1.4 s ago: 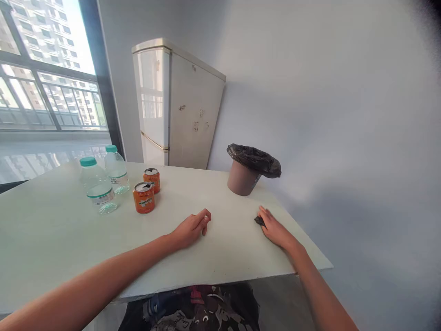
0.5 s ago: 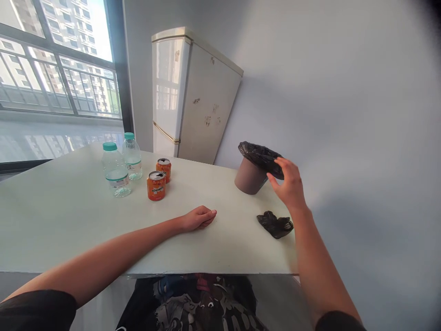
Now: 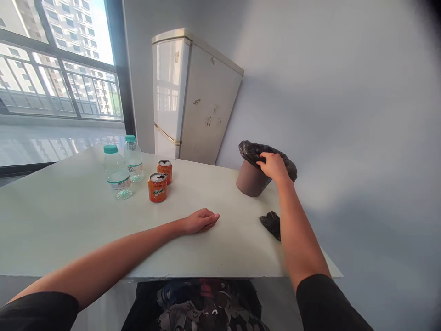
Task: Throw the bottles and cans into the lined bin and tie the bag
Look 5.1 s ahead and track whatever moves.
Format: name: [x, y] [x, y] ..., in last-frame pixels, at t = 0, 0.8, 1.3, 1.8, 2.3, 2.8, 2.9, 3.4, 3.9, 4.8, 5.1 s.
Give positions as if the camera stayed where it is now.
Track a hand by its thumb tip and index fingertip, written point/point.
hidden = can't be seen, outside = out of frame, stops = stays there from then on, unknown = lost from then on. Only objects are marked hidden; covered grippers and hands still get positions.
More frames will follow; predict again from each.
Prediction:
mauve plastic waste bin: [254, 177] [217, 187] [200, 183] stops
black bin liner bag: [258, 154] [219, 157] [209, 162] stops
clear bottle with teal cap: [118, 173] [118, 173] [118, 173] [156, 130] [229, 161] hidden hidden hidden hidden hidden hidden
clear bottle with teal cap: [134, 159] [134, 159] [134, 159] [134, 159] [134, 159] [134, 159] [130, 164] [250, 116] [211, 157] hidden hidden
orange soda can: [158, 188] [158, 188] [158, 188] [158, 188] [158, 188] [158, 188] [158, 188] [158, 188] [158, 188] [156, 191] [169, 137]
left hand: [221, 215]/[206, 224] [215, 227]/[196, 223] unknown
right hand: [258, 162]/[258, 158] [219, 177]/[223, 168] unknown

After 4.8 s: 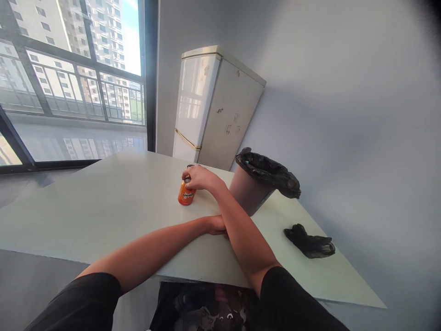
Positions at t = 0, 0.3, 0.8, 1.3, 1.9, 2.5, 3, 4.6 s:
orange soda can: [186, 192] [211, 144] [266, 164] hidden hidden hidden hidden hidden
orange soda can: [191, 174] [191, 174] [191, 174] [191, 174] [193, 173] [278, 162] hidden hidden
left hand: [245, 232]/[243, 228] [249, 237]/[232, 229] [250, 236]/[231, 226] [246, 215]/[243, 225] [246, 215]/[250, 220] [234, 194]/[224, 203] [248, 149]/[233, 153] [206, 111]/[204, 129]
right hand: [191, 185]/[184, 182] [224, 145]/[219, 134] [275, 146]/[278, 139] [197, 160]/[193, 154] [191, 171]/[190, 157] [280, 159]/[295, 130] [306, 195]/[306, 163] [327, 156]/[327, 171]

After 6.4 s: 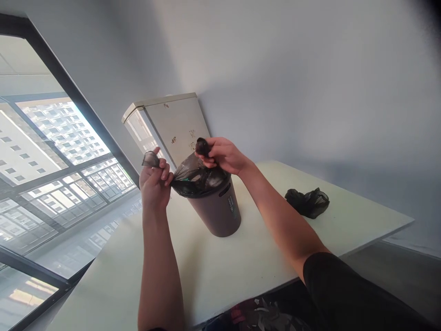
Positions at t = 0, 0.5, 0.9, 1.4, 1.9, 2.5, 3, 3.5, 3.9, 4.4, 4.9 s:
black bin liner bag: [198, 175] [201, 177] [197, 181] [194, 177] [194, 181] [197, 182] [197, 182] [196, 186] [198, 186] [197, 183] [201, 182]
left hand: [166, 164]/[157, 154] [195, 168]/[196, 166] [188, 163]/[189, 160] [181, 161]/[180, 159] [183, 161]/[184, 160] [186, 168]/[190, 163] [179, 161]/[180, 160] [188, 171]/[187, 175] [190, 173]/[190, 173] [186, 171]/[184, 170] [184, 174]/[181, 174]
right hand: [208, 155]/[203, 153] [190, 158]/[191, 156] [188, 171]/[192, 155] [188, 157]/[189, 158] [187, 176]/[184, 182] [189, 171]/[193, 161] [189, 172]/[200, 176] [187, 175]/[183, 173] [191, 172]/[192, 176] [198, 170]/[200, 176] [209, 169]/[211, 173]

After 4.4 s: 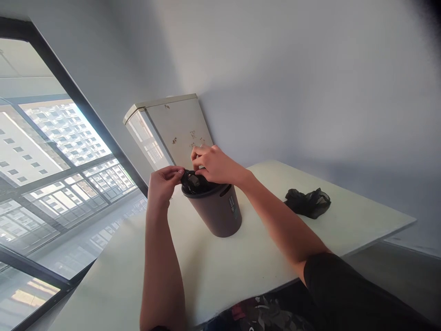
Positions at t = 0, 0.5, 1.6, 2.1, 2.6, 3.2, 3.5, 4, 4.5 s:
black bin liner bag: [198, 183] [201, 182] [203, 177] [201, 180] [199, 184] [199, 184] [199, 183] [199, 183] [199, 171]
left hand: [187, 170]/[184, 170] [185, 174]/[182, 174] [178, 175]/[176, 176] [184, 169]/[182, 168] [193, 173]/[187, 167] [187, 168]/[183, 165] [188, 168]/[184, 165] [191, 167]/[186, 164] [188, 163]/[175, 156]
right hand: [198, 170]/[201, 175] [209, 168]/[211, 173] [228, 161]/[228, 165] [201, 158]/[201, 165] [190, 163]/[190, 169] [194, 176]/[189, 173] [194, 179]/[190, 179] [196, 179]/[197, 182] [193, 161]/[183, 156]

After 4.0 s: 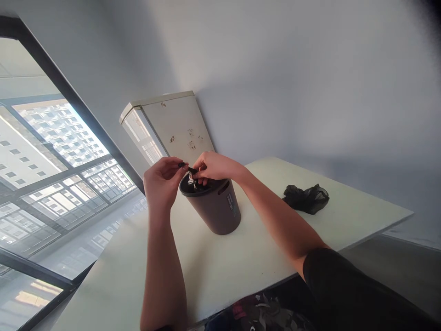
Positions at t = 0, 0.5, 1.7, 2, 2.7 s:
black bin liner bag: [197, 182] [197, 170] [276, 101] [276, 159] [265, 176]
left hand: [189, 167]/[184, 164] [186, 163]/[173, 156] [177, 158]/[168, 158] [180, 160]/[170, 160] [183, 165]/[176, 163]
right hand: [194, 179]/[196, 182] [191, 160]/[181, 156] [263, 101]/[291, 39] [266, 132]/[267, 131] [271, 153]/[271, 152]

